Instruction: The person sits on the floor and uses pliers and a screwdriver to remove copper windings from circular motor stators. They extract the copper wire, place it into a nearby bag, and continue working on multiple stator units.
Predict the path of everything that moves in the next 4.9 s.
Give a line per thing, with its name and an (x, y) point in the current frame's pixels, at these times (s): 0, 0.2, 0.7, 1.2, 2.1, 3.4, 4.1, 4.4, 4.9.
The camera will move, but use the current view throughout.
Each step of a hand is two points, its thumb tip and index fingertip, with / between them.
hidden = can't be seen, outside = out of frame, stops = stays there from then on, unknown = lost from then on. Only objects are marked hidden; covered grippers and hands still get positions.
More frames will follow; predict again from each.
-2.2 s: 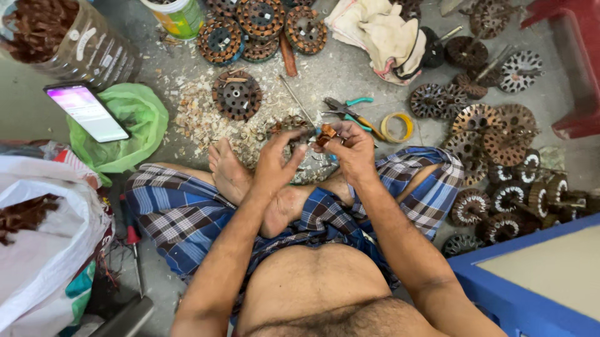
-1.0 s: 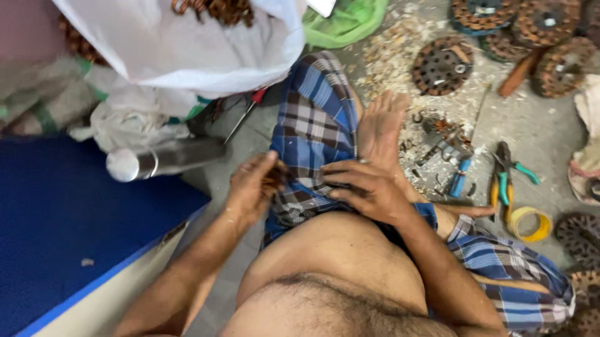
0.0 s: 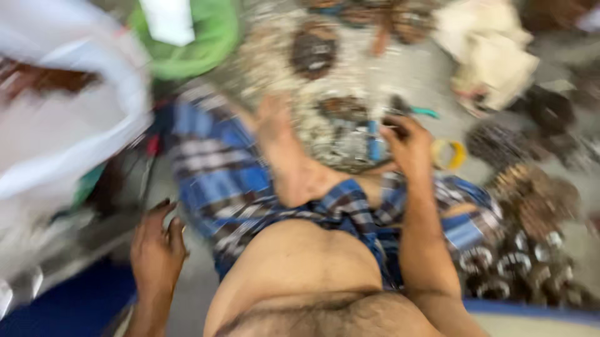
blue-handled screwdriver: (374, 136) (374, 136) (480, 97) outside (562, 133) outside (552, 149) (574, 149) outside
silver motor stator with shaft: (343, 114) (343, 114) (382, 106) (379, 98) (373, 102) (368, 104) (369, 107) (366, 104) (367, 102)
left hand: (178, 221)/(171, 207) (282, 163)/(282, 147) (379, 117)/(386, 104) (379, 117)/(384, 92) (376, 116)/(375, 102) (377, 120)/(377, 96) (377, 122)/(377, 104) (376, 116)/(366, 98) (376, 116)/(374, 99)
right hand: (384, 132)/(388, 121) (381, 134)/(391, 126) (418, 130)/(424, 121) (459, 182)/(473, 170) (431, 176)/(427, 155) (457, 167)/(457, 147) (427, 177)/(429, 160) (447, 184)/(453, 171) (462, 156)/(457, 142)

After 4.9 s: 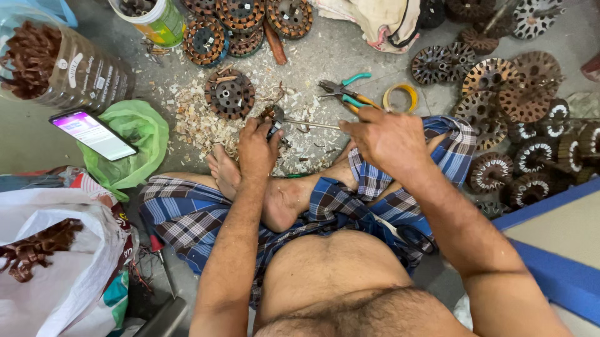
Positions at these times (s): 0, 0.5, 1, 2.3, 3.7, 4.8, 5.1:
blue-handled screwdriver: (333, 127) (328, 132) (349, 144) stops
silver motor stator with shaft: (272, 122) (273, 123) (288, 119) (285, 120) (282, 125) (282, 118) (283, 123)
left hand: (281, 132)/(269, 120) (283, 134)/(272, 122) (286, 130)/(282, 116) (287, 133)/(277, 112) (289, 139)/(278, 117) (286, 129)/(278, 120) (285, 140)/(274, 125)
right hand: (353, 134)/(343, 124) (346, 138)/(333, 130) (369, 159)/(362, 143) (373, 158)/(369, 145) (370, 152)/(360, 142) (371, 152)/(364, 142) (379, 157)/(367, 141)

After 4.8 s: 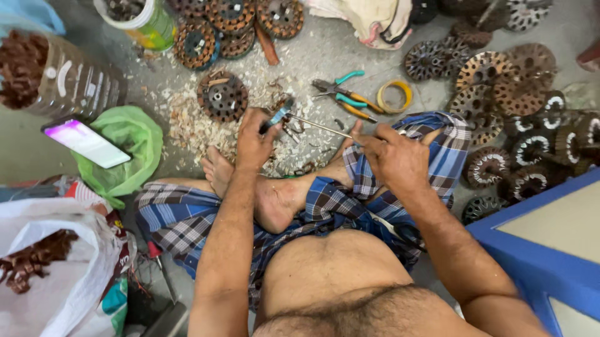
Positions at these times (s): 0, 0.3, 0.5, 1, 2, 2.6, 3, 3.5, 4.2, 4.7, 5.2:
blue-handled screwdriver: (342, 135) (346, 136) (342, 135) (331, 129) (338, 137) (343, 136) (325, 136) (338, 153) (334, 149) (327, 147) (342, 149)
left hand: (280, 127)/(272, 118) (280, 138)/(269, 124) (288, 133)/(273, 118) (287, 134)/(275, 119) (276, 126)/(268, 120) (287, 134)/(273, 125) (285, 137)/(273, 126) (288, 142)/(268, 113) stops
right hand: (366, 148)/(359, 138) (374, 153)/(362, 136) (369, 148)/(358, 139) (356, 142)/(344, 132) (364, 147)/(351, 137) (371, 148)/(355, 136) (349, 154)/(336, 139) (369, 169)/(353, 155) (364, 163)/(344, 149) (352, 165)/(336, 148) (371, 161)/(361, 150)

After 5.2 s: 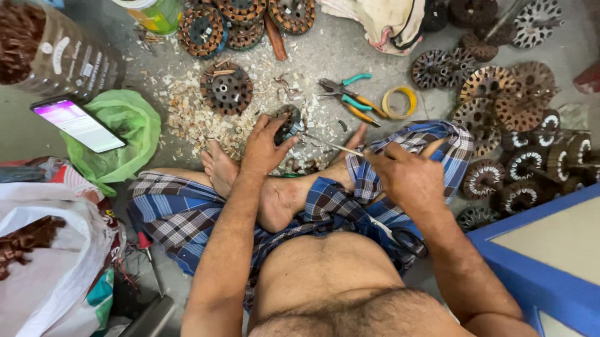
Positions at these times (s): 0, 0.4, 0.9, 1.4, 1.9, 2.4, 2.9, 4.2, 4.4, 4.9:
blue-handled screwdriver: (352, 152) (361, 139) (348, 127) (333, 149) (356, 131) (351, 97) (348, 96) (305, 89) stops
silver motor stator with shaft: (286, 124) (291, 122) (290, 122) (288, 123) (287, 122) (287, 121) (288, 122) (275, 118) (270, 114) (275, 120)
left hand: (298, 141)/(285, 115) (297, 141)/(290, 117) (296, 140)/(290, 117) (297, 139)/(289, 113) (298, 140)/(286, 115) (299, 141)/(286, 114) (299, 141)/(287, 113) (252, 112)/(256, 112) (251, 110)/(254, 109) (276, 116)/(269, 112)
right hand: (380, 166)/(371, 154) (379, 155)/(365, 142) (366, 134)/(358, 130) (354, 165)/(347, 157) (372, 151)/(369, 136) (367, 104)/(359, 96) (362, 103)/(350, 101) (313, 121)/(309, 99) (299, 116)/(296, 101) (292, 123)/(301, 116)

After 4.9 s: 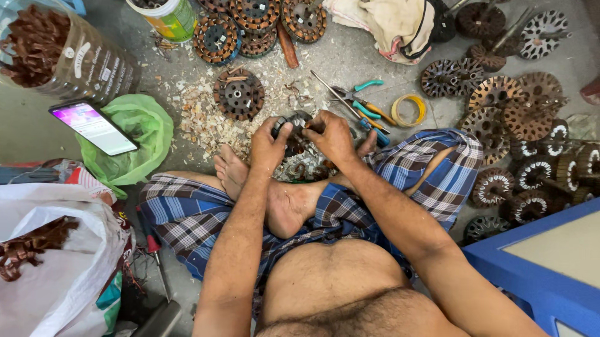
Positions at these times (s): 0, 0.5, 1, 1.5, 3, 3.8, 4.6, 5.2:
silver motor stator with shaft: (293, 129) (286, 121) (284, 123) (285, 123) (279, 123) stops
handful of copper windings: hidden (342, 114) (314, 135) (345, 121) (344, 136) (279, 187) (259, 203) (241, 200)
left hand: (290, 125)/(283, 120) (281, 122)/(273, 110) (277, 125)/(267, 107) (278, 122)/(265, 105) (312, 131)/(318, 145) (271, 162)/(282, 175) (236, 183)/(262, 181) (208, 190)/(243, 175)
right hand: (305, 132)/(315, 126) (341, 118)/(341, 107) (305, 146)/(304, 134) (340, 112)/(338, 104) (333, 147)/(335, 135) (321, 179)/(319, 168) (291, 169)/(273, 149) (288, 163)/(282, 146)

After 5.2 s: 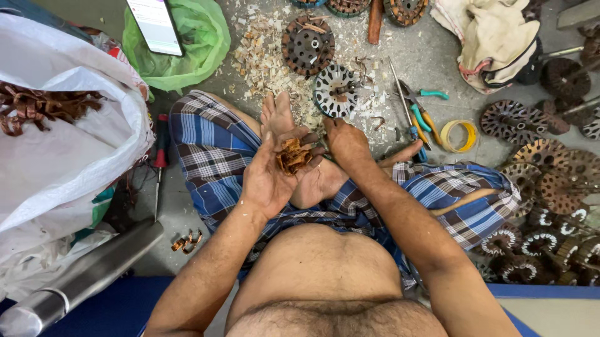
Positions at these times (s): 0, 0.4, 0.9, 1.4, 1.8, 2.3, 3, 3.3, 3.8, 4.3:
silver motor stator with shaft: (336, 91) (336, 91) (336, 91) (336, 91) (336, 91) (336, 91) (346, 111) stops
white woven sack: (67, 126) (67, 126) (67, 126) (67, 126) (21, 126) (58, 115) (89, 155) stops
left hand: (267, 133)/(304, 132) (277, 136)/(301, 129) (264, 137)/(280, 129) outside (141, 185)/(93, 153) (92, 173)/(64, 157) (349, 99)/(342, 99) (351, 116)/(353, 103) (353, 111)/(351, 98) (346, 107)/(345, 94)
right hand: (330, 140)/(330, 121) (343, 143)/(342, 121) (314, 164)/(309, 143) (313, 176)/(308, 163) (327, 166)/(324, 155) (364, 131)/(371, 111) (375, 112)/(371, 109) (363, 115)/(368, 109) (363, 128)/(364, 108) (356, 138)/(356, 124)

